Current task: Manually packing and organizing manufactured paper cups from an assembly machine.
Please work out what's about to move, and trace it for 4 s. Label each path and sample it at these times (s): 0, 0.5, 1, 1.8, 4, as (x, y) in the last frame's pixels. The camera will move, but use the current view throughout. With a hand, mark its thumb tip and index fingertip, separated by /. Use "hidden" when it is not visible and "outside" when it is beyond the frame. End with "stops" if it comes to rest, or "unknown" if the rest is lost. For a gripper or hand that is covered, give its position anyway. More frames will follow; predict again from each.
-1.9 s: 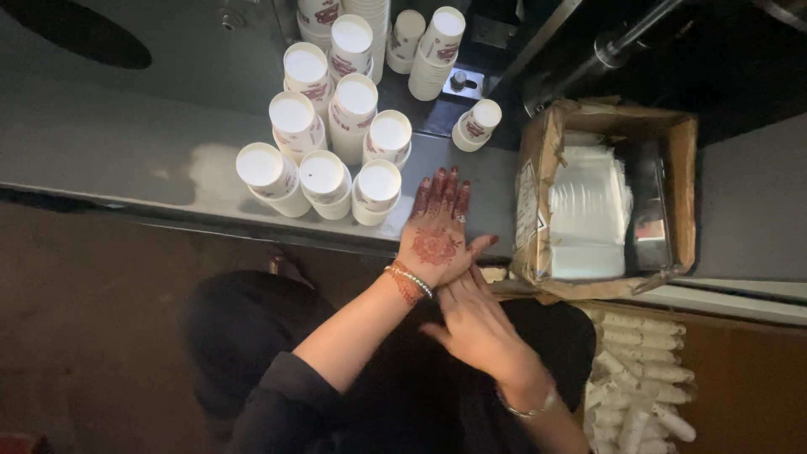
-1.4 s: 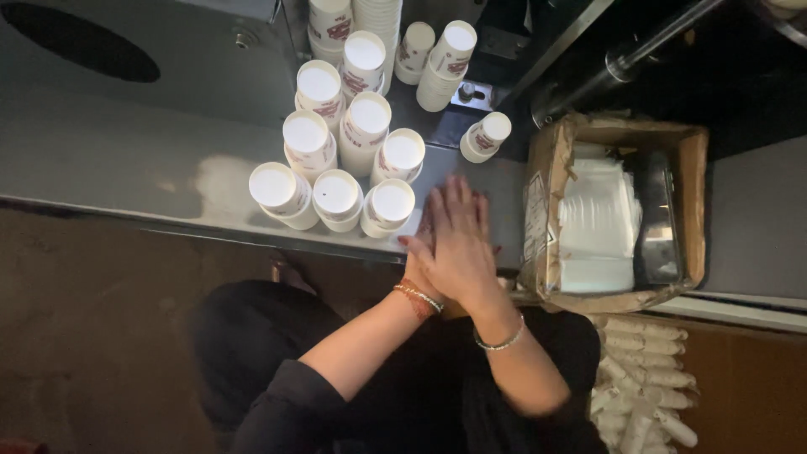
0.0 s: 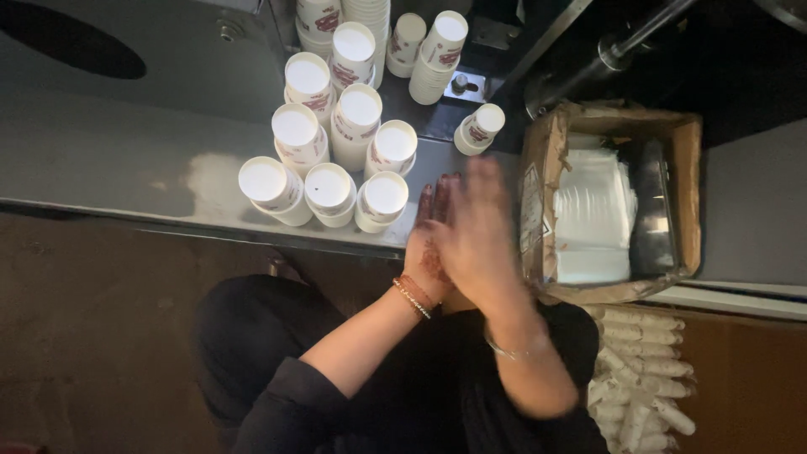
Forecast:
left hand: (469, 239)/(469, 190) (465, 230)/(469, 189) (488, 242)/(467, 190) (487, 244)/(474, 194) (503, 241)/(478, 182)
right hand: (428, 226)/(451, 185) (417, 227)/(439, 186) (429, 268)/(445, 222) (430, 275)/(448, 233) outside

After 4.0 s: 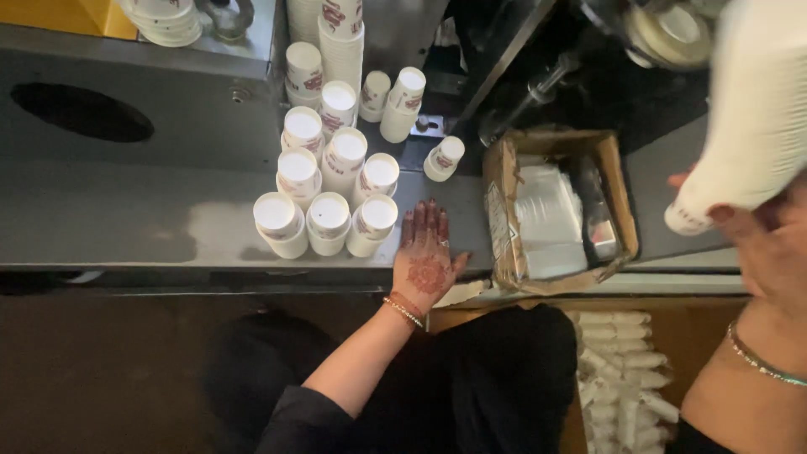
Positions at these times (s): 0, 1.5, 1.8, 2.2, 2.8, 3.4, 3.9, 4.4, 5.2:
tall stack of paper cups: (744, 120) (492, 172) (491, 171) (498, 160) stops
left hand: (466, 256)/(438, 209) (460, 258)/(432, 214) (461, 258)/(434, 213) (459, 258)/(434, 211) (458, 254)/(435, 209) (456, 241)/(439, 199) (454, 242)/(432, 200) stops
right hand: (689, 210)/(695, 181) (514, 166)/(488, 153) (511, 171)/(489, 148) (451, 273)/(439, 249) (417, 289)/(414, 256) (400, 256)/(396, 226) (402, 261)/(403, 228) (398, 300)/(405, 261) (397, 328)/(400, 285)

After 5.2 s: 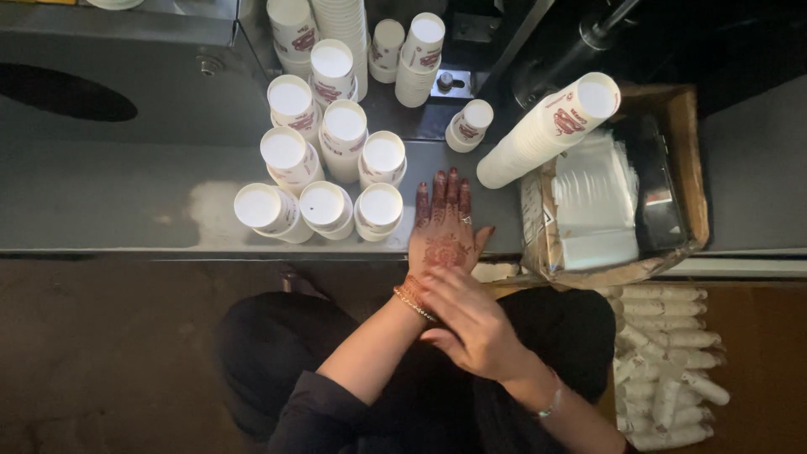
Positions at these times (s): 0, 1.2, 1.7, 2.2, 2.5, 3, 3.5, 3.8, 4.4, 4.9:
tall stack of paper cups: (547, 131) (547, 131) (547, 131) (547, 131) (547, 131) (547, 131) (544, 132) (544, 142) (472, 205) (463, 225)
left hand: (489, 228)/(462, 180) (488, 234)/(462, 185) (488, 229)/(467, 182) (475, 231)/(466, 181) (489, 233)/(462, 184) (488, 234)/(461, 184) (489, 236)/(463, 185) (491, 236)/(466, 185) (449, 288)/(428, 290) (420, 259)/(427, 270)
right hand: (420, 329)/(424, 282) (449, 289)/(445, 277) (469, 266)/(466, 256) (467, 248)/(463, 239) (451, 278)/(448, 267) (481, 269)/(474, 259) (514, 152)/(572, 111) (492, 165)/(554, 130) (438, 250)/(439, 220) (462, 265)/(464, 194)

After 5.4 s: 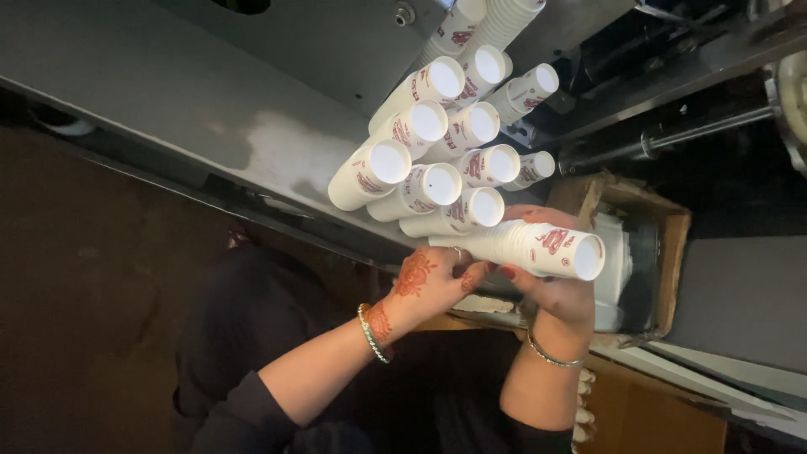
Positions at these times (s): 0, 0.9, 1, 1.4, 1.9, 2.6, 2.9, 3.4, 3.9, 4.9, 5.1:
tall stack of paper cups: (520, 247) (622, 138) (666, 104) (593, 135) (588, 229) (661, 226) stops
short stack of paper cups: (535, 169) (554, 139) (582, 101) hidden hidden hidden hidden hidden hidden hidden hidden
medium stack of paper cups: (522, 95) (522, 95) (522, 95) (538, 164) hidden hidden hidden hidden hidden hidden hidden
stack of printed paper cups: hidden (519, 209) (519, 209) (519, 209) (483, 212) (475, 224) (472, 231) (476, 234) (471, 235) (500, 233) (505, 244)
left hand: (490, 269)/(469, 281) (481, 269)/(469, 272) (481, 269)/(471, 272) (476, 264)/(465, 267) (495, 258)/(489, 235) (471, 254)/(470, 250) (459, 260)/(464, 256) (468, 264)/(468, 261) (470, 263)/(466, 263) (450, 253)/(448, 248) (450, 275)/(447, 266)
right hand: (505, 273)/(530, 220) (564, 142)/(629, 128) (591, 107)/(669, 88) (538, 155)/(604, 117) (514, 231)/(543, 215) (516, 242)/(518, 202) (506, 226)/(485, 182) (504, 230)/(494, 189) (488, 223)/(480, 182) (506, 274)/(520, 217) (505, 270)/(525, 220)

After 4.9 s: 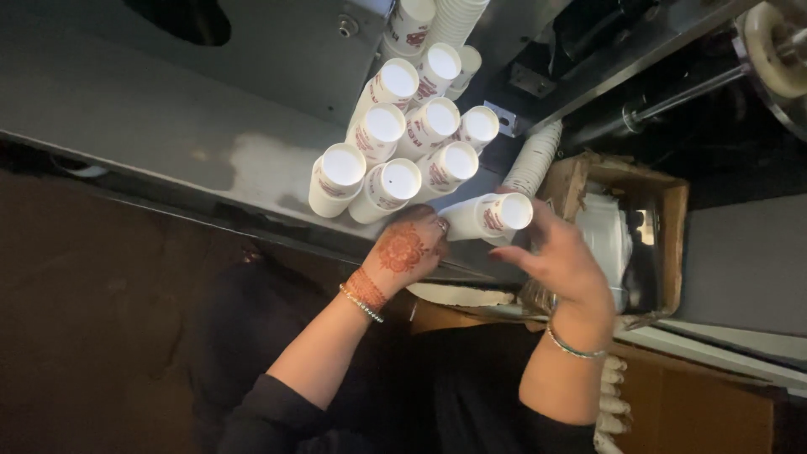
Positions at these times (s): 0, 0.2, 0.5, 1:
stack of printed paper cups: (483, 217) (485, 225) (450, 226) (434, 214)
left hand: (439, 243)/(437, 238) (441, 264)/(437, 256) (448, 298)/(423, 294) (433, 287)/(412, 283)
right hand: (491, 256)/(501, 199) (489, 251)/(504, 201) (451, 245)/(471, 202) (463, 237)/(477, 199)

